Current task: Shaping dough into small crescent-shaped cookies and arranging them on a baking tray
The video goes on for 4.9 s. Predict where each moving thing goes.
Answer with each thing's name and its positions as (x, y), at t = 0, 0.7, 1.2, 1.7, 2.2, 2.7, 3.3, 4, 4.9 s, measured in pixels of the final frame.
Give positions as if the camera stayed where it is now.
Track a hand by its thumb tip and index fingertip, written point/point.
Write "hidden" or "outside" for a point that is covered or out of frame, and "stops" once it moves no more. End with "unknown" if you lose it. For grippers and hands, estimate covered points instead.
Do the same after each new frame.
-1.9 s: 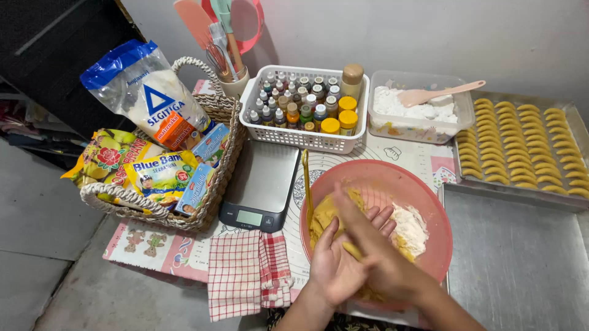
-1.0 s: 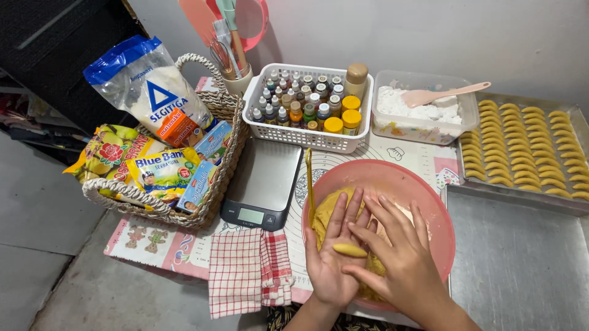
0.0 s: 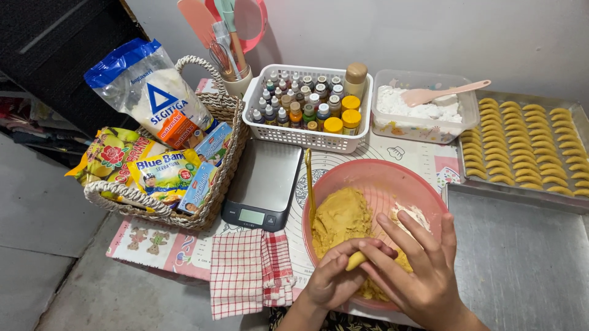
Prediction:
small yellow dough crescent: (356, 260) (375, 269) (468, 200) (460, 197) stops
left hand: (347, 259)/(379, 245) (355, 281)/(383, 232) (329, 256)/(337, 203) (326, 252)/(335, 205) (322, 251)/(332, 205) (320, 248)/(332, 206) (304, 235)/(316, 205) (308, 220)/(312, 200) (308, 219)/(313, 201)
right hand: (365, 258)/(362, 244) (373, 274)/(375, 255) (463, 205)/(471, 197) (458, 201)/(464, 194) (475, 219)/(488, 202) (462, 206)/(474, 199) (461, 201)/(464, 187) (363, 279)/(362, 265) (393, 248)/(378, 241)

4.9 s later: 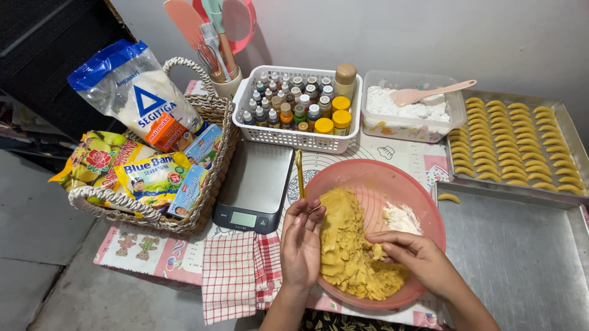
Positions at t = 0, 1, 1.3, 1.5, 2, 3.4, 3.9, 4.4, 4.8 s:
small yellow dough crescent: (376, 251) (380, 251) (381, 251) (382, 251) (349, 260) hidden hidden (340, 261) hidden
left hand: (300, 220)/(304, 202) (301, 219)/(306, 203) (302, 220)/(307, 203) (302, 220)/(307, 204) (324, 220)/(350, 205) (330, 221)/(354, 197) (348, 228)/(375, 209) (333, 223)/(350, 204) (351, 229)/(389, 217)
right hand: (385, 246)/(370, 240) (347, 264)/(346, 239) (349, 254)/(343, 245) (359, 247)/(351, 241) (357, 271)/(345, 256) (317, 317)/(297, 244) (353, 286)/(332, 219) (378, 312)/(353, 268) (316, 307)/(291, 246)

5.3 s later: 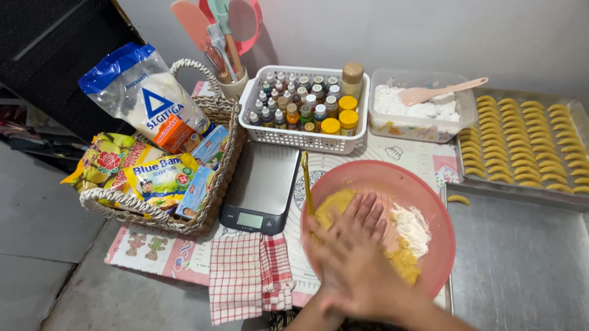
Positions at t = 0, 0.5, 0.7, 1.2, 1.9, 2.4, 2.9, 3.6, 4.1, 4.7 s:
small yellow dough crescent: hidden hidden hidden (365, 265) hidden hidden hidden (351, 260) (353, 244) (344, 259)
left hand: (328, 219)/(360, 195) (329, 216)/(374, 200) (355, 225)/(389, 205) (360, 224)/(378, 225) (359, 221)/(395, 208) (357, 221)/(391, 206) (347, 219)/(388, 206) (347, 217)/(382, 209) (333, 215)/(360, 200) (304, 230)/(340, 192)
right hand: (315, 308)/(301, 238) (312, 329)/(289, 265) (326, 253)/(325, 201) (371, 234)/(349, 179) (356, 250)/(340, 189) (351, 264)/(328, 199) (338, 275)/(321, 210) (360, 262)/(335, 195) (344, 281)/(347, 212) (345, 262)/(351, 244)

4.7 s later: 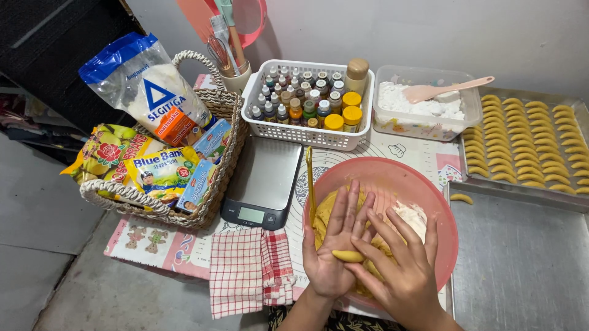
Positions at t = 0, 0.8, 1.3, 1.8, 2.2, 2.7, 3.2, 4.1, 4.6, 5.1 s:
small yellow dough crescent: (348, 256) (363, 268) (367, 274) (396, 258) (467, 210) (460, 206) stops
left hand: (308, 226)/(345, 188) (355, 268)/(388, 250) (356, 290)/(392, 257) (354, 282)/(380, 224) (331, 259)/(344, 204) (326, 256)/(340, 205) (324, 253)/(338, 208) (313, 240)/(325, 207) (329, 216)/(334, 202) (328, 214)/(333, 201)
right hand: (348, 259)/(355, 241) (373, 268)/(365, 251) (368, 277)/(368, 253) (403, 259)/(399, 237) (467, 216)/(475, 207) (461, 212)/(467, 203) (462, 213)/(467, 203) (502, 209)/(512, 193) (394, 284)/(384, 260) (400, 274)/(391, 265)

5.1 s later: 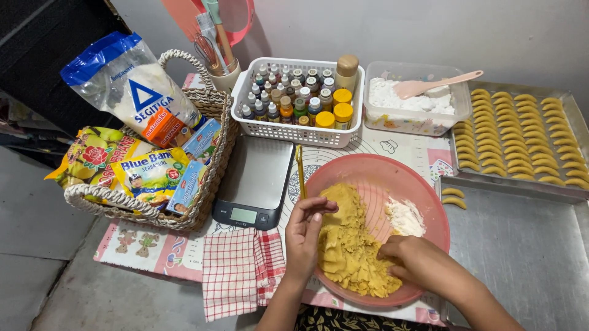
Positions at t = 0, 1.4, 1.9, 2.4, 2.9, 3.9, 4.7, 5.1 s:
small yellow dough lump: hidden (391, 249) (393, 246) (389, 252) (391, 250) (390, 255) (387, 269) (362, 263)
left hand: (319, 214)/(325, 201) (319, 214)/(325, 202) (319, 214)/(325, 202) (318, 214)/(324, 203) (318, 214)/(325, 202) (319, 215)/(325, 202) (344, 225)/(363, 219) (355, 220)/(382, 215)
right hand: (394, 271)/(385, 262) (392, 244)/(377, 240) (389, 254)/(373, 235) (382, 256)/(367, 236) (385, 252)/(376, 246) (378, 255)/(375, 253) (397, 268)/(374, 246) (359, 280)/(364, 249)

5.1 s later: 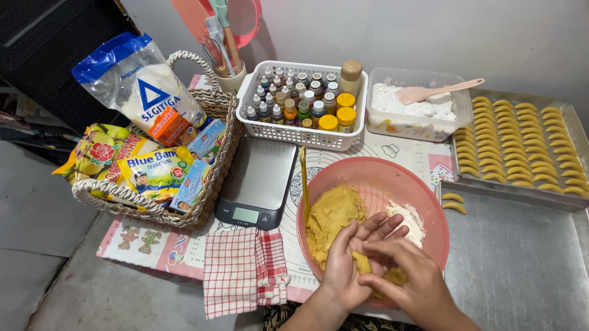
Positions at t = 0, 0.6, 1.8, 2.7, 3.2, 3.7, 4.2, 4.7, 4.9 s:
small yellow dough lump: (363, 263) (350, 257) hidden hidden (338, 253) hidden hidden hidden hidden
left hand: (357, 221)/(383, 217) (343, 220)/(370, 210) (325, 279)/(318, 219) (333, 219)/(369, 200) (324, 213)/(341, 199) (321, 207)/(342, 184) (300, 284)/(308, 222) (347, 214)/(376, 201) (355, 236)/(384, 215)
right hand: (360, 280)/(365, 250) (392, 265)/(387, 244) (330, 289)/(312, 229) (326, 307)/(309, 237) (380, 301)/(361, 253) (305, 319)/(296, 240) (306, 280)/(298, 210) outside/(280, 272) (330, 249)/(321, 205)

